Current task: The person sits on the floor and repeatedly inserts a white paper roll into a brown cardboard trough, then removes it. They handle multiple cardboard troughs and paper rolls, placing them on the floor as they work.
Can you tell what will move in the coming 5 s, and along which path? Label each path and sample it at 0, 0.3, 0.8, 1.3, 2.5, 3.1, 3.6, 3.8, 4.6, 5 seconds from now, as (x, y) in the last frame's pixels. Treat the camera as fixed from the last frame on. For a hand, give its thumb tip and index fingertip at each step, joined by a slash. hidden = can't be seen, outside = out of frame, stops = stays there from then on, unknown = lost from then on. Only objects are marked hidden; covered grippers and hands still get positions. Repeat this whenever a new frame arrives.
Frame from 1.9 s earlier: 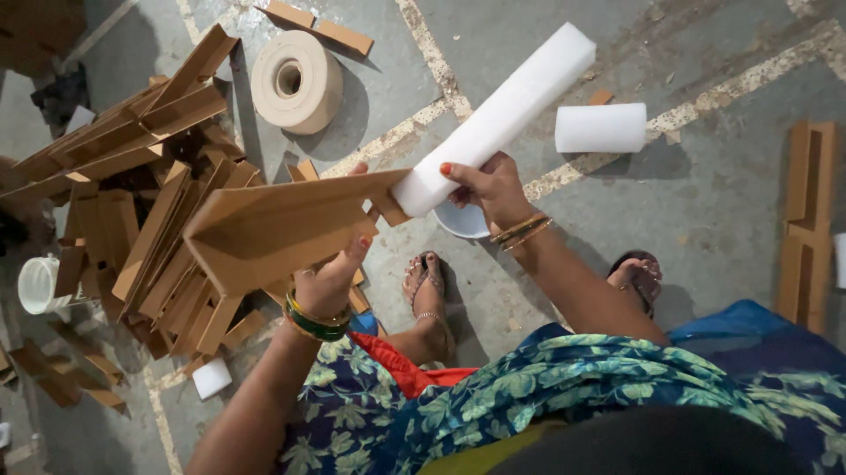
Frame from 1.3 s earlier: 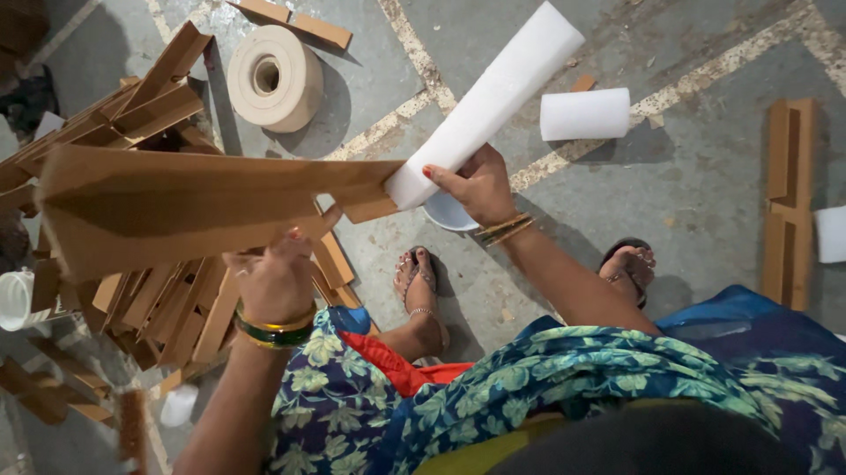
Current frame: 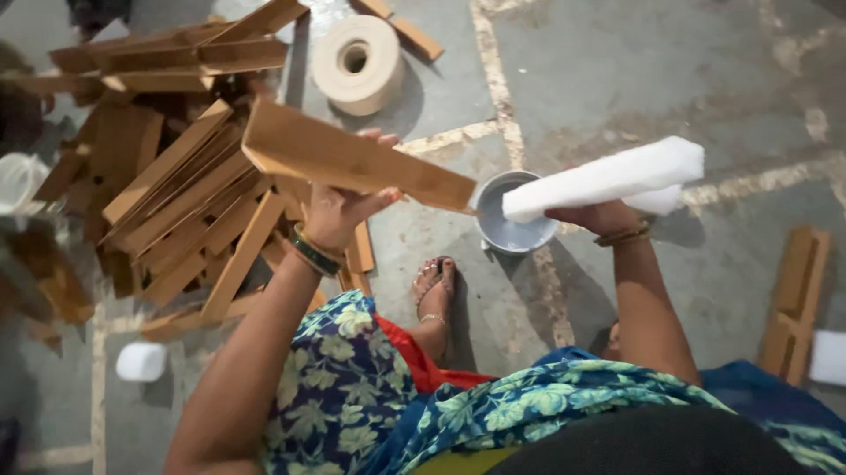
long white foam roll: (604, 178) (610, 216) (540, 275) (554, 268) (548, 193) (579, 259) (600, 234) (617, 223) (578, 154) (580, 151)
notched brown cardboard trough: (350, 161) (393, 171) (380, 152) (353, 140) (385, 126) (371, 157) (339, 168) (356, 180) (398, 264) (378, 284)
left hand: (399, 197)/(380, 134) (431, 216)/(422, 152) (436, 209)/(425, 135) (403, 188)/(385, 118) (445, 189)/(428, 109) (417, 206)/(404, 133) (383, 209)/(363, 140) (406, 224)/(394, 149) (456, 284)/(459, 220) (448, 289)/(442, 231)
right hand: (548, 215)/(555, 180) (537, 223)/(538, 201) (500, 232)/(489, 207) (523, 236)/(506, 218) (548, 212)/(558, 192) (527, 221)/(520, 196) (543, 217)/(539, 191) (527, 223)/(533, 191) (512, 198)/(517, 188) (520, 191)/(525, 186)

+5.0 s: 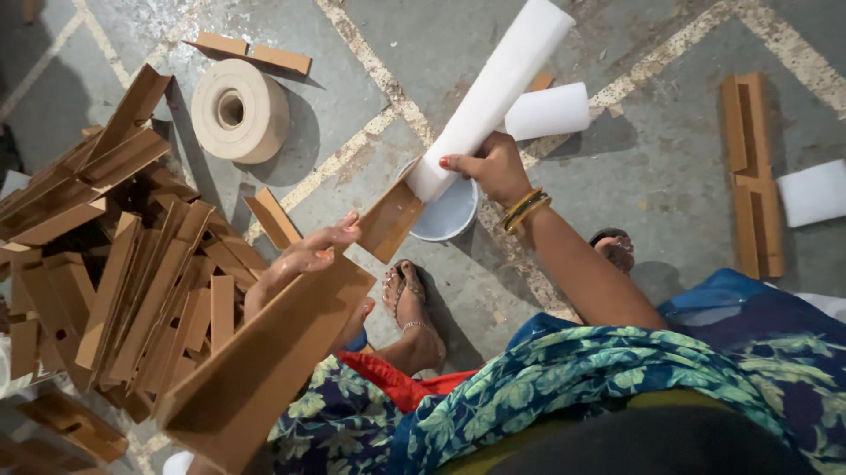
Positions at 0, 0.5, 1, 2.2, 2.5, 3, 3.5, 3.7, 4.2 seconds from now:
long white foam roll: (489, 100) (471, 123) (490, 106) (443, 159) (445, 150) (463, 150) (548, 140) (540, 233) (480, 309)
notched brown cardboard trough: (288, 335) (332, 319) (318, 348) (220, 249) (213, 259) (261, 227) (291, 218) (333, 247) (356, 253)
left hand: (375, 306)/(333, 256) (386, 290)/(361, 239) (390, 318)/(364, 268) (280, 261)/(218, 205) (285, 255)/(219, 204) (334, 232)/(288, 172) (366, 235)/(322, 176) (392, 240)/(368, 180) (406, 248)/(376, 184)
right hand: (446, 163)/(451, 155) (417, 197)/(416, 188) (439, 171)/(451, 157) (452, 186)/(454, 173) (459, 195)/(459, 175) (461, 201)/(462, 185) (453, 184)/(456, 143) (419, 242)/(416, 201) (422, 300)/(437, 260)

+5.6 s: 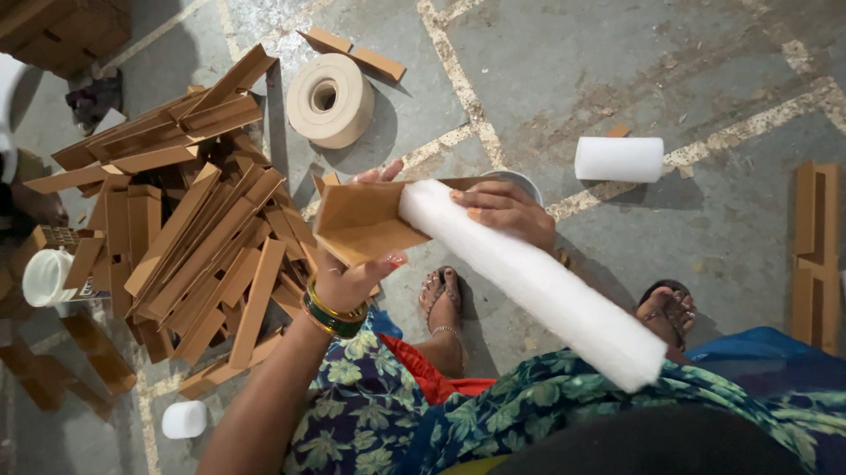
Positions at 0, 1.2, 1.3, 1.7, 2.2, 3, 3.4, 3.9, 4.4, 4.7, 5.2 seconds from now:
long white foam roll: (531, 280) (579, 220) (577, 232) (552, 285) (556, 275) (551, 293) (534, 310) (528, 287) (485, 198) (507, 173) (512, 176)
notched brown cardboard trough: (379, 218) (352, 203) (355, 204) (389, 212) (386, 210) (395, 231) (406, 252) (398, 237) (369, 226) (367, 231) (378, 221)
left hand: (403, 255)/(371, 174) (311, 257)/(291, 172) (315, 257)/(298, 173) (391, 259)/(359, 180) (390, 249)/(359, 175) (432, 274)/(407, 180) (455, 266)/(437, 190) (436, 271)/(406, 195) (400, 254)/(361, 188) (397, 259)/(362, 191) (402, 257)/(375, 204)
right hand: (459, 241)/(466, 225) (498, 200)/(509, 177) (496, 208)/(506, 183) (482, 256)/(489, 227) (483, 238)/(492, 210) (484, 259)/(490, 224) (477, 276)/(486, 250) (489, 245)/(490, 234) (503, 223)/(508, 207) (504, 219)/(510, 200) (496, 220)/(500, 210)

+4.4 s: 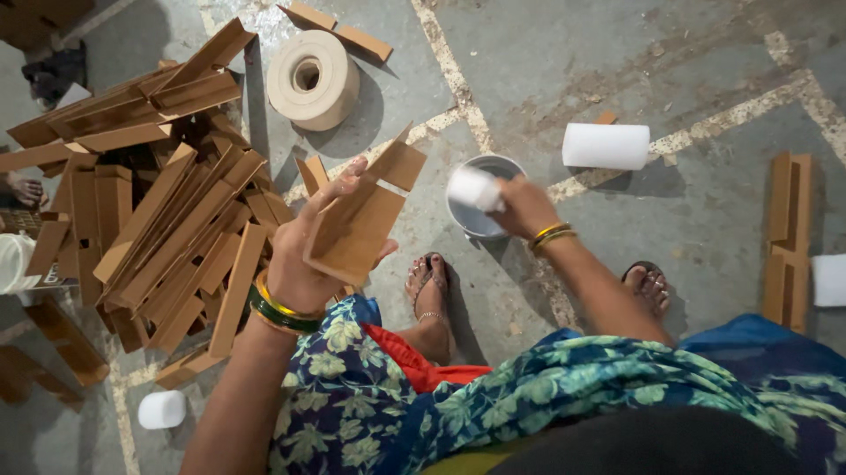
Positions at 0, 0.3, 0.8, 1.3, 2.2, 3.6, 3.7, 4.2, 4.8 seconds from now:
long white foam roll: (475, 189) (497, 164) (502, 166) (539, 125) (553, 155) (563, 160) (562, 146) (566, 119) (575, 110)
notched brown cardboard trough: (362, 218) (361, 224) (371, 214) (397, 221) (397, 201) (416, 213) (411, 223) (403, 233) (263, 189)
left hand: (394, 247)/(354, 178) (391, 252)/(355, 181) (396, 250)/(369, 196) (397, 249)/(404, 201) (393, 248)/(410, 196) (402, 254)/(414, 211) (400, 260)/(416, 220) (392, 276)/(397, 239) (266, 247)/(180, 223)
right hand: (492, 215)/(498, 198) (494, 210)/(499, 191) (486, 211)/(490, 200) (497, 175)/(494, 163) (465, 255)/(470, 196) (463, 258)/(464, 217) (466, 238)/(469, 198) (481, 196)/(494, 156) (524, 179)/(533, 158)

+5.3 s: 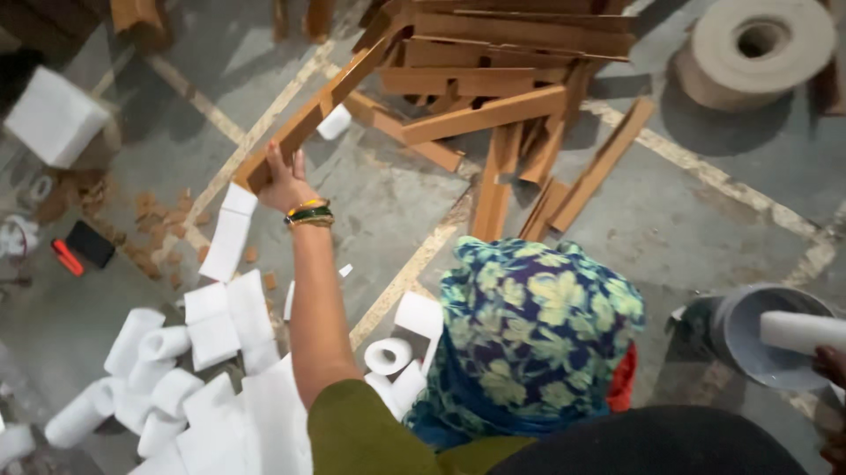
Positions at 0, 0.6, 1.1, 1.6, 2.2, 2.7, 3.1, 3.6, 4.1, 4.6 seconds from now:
long white foam roll: (809, 334) (803, 361) (828, 371) outside outside outside outside outside outside outside
notched brown cardboard trough: (311, 116) (332, 184) (346, 191) (346, 191) (346, 191) (346, 191) hidden hidden hidden hidden
notched brown cardboard trough: (484, 115) (484, 115) (484, 115) (484, 115) (512, 101) (503, 111) outside outside outside outside
left hand: (271, 145)/(259, 150) (332, 225)/(312, 228) (379, 232)/(363, 229) (484, 178)/(472, 168) (506, 133)/(516, 96) (497, 120)/(503, 102) (650, 89)/(662, 15) outside (840, 323)/(803, 324) (826, 344)/(801, 328)
right hand: (780, 357)/(800, 352) (783, 367)/(804, 371) (804, 372)/(817, 378) outside outside outside outside outside outside outside

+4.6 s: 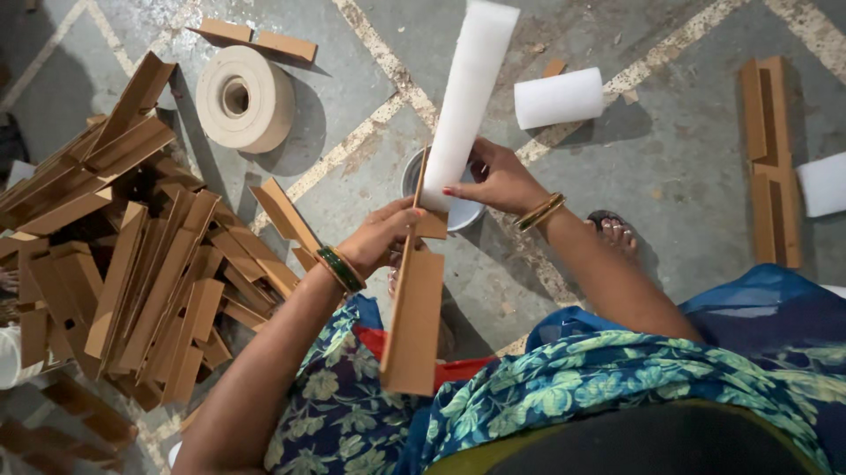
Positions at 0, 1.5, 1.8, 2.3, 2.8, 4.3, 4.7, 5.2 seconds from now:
long white foam roll: (465, 103) (473, 94) (489, 88) (440, 178) (549, 116) (535, 167) (531, 160) (543, 122)
notched brown cardboard trough: (418, 274) (389, 282) (380, 278) (333, 278) (362, 256) (381, 261) (364, 266) (360, 270)
left hand: (414, 213)/(419, 203) (406, 219)/(410, 185) (396, 227)/(399, 188) (355, 213)/(368, 194) (376, 199)/(395, 185) (394, 197)/(420, 173) (371, 216)/(399, 191) (365, 235)/(384, 198)
right hand: (451, 192)/(452, 148) (457, 173)/(466, 139) (467, 158)/(478, 127) (475, 197)/(478, 175) (486, 160)/(492, 143) (465, 176)/(465, 166) (465, 168)/(468, 156) (480, 158)/(490, 148)

